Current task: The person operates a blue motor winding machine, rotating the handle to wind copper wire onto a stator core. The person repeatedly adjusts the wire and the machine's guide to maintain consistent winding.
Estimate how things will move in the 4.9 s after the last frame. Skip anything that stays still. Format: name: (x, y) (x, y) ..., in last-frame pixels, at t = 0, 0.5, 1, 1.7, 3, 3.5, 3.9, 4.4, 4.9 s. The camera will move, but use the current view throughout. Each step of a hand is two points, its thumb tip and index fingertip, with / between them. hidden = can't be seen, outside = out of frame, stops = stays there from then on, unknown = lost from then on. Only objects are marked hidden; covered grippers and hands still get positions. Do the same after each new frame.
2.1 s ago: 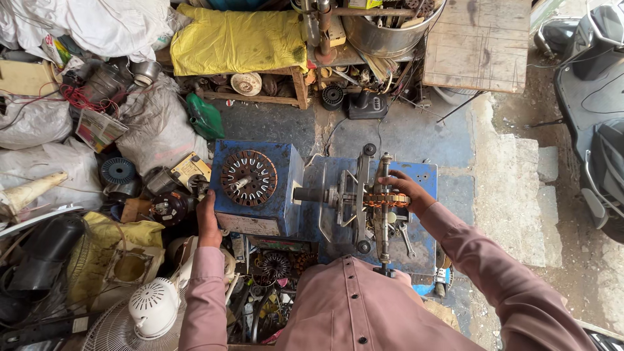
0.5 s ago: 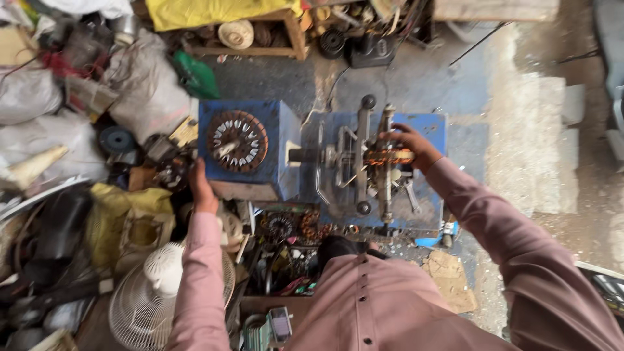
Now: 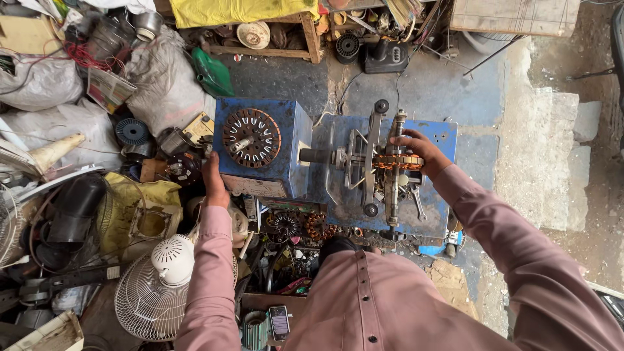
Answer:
copper-wound stator core on a steel shaft: (399, 162) (400, 162) (406, 165) (410, 165) (401, 165) (401, 163) (401, 162) (407, 165) (416, 167)
left hand: (213, 154)/(220, 152) (215, 154)/(222, 152) (215, 155)/(222, 155) (216, 157)/(225, 164) (213, 157)/(221, 157) (212, 156)/(221, 153) (212, 155)/(222, 154) (340, 181)/(337, 176) (389, 174)/(382, 173)
right hand: (395, 140)/(398, 131) (396, 142)/(402, 130) (404, 145)/(403, 134) (405, 143)/(406, 134) (398, 144)/(403, 134) (397, 143)/(401, 134) (397, 142)/(402, 132) (393, 173)/(422, 148) (411, 172)/(429, 156)

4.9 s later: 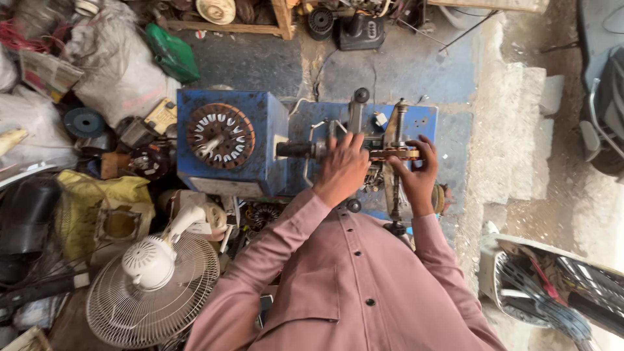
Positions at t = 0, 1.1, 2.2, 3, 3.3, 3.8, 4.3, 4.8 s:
copper-wound stator core on a steel shaft: (395, 153) (398, 157) (398, 145) (385, 149) (384, 149) (381, 151) (385, 151) (385, 146)
left hand: (368, 162)/(362, 161) (374, 183)/(372, 189) (388, 101)/(382, 108) (389, 94)/(389, 92) (390, 94)/(391, 93) (62, 167)/(62, 153) (178, 141)/(180, 133) (174, 180)/(168, 188)
right hand: (390, 158)/(407, 141) (390, 176)/(390, 167) (433, 138)/(424, 137) (395, 150)/(388, 142) (390, 153)/(384, 144) (385, 152)/(380, 144) (401, 120)/(390, 129) (391, 117)/(383, 117)

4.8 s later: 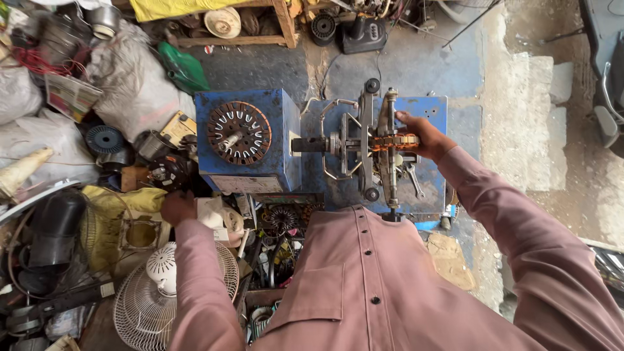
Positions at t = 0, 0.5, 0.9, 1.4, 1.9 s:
left hand: (191, 189)/(185, 197) (267, 212)/(267, 208) (296, 194)/(304, 195) (186, 188)/(184, 186) (192, 158)/(196, 154)
right hand: (399, 112)/(390, 114) (385, 124)/(389, 109) stops

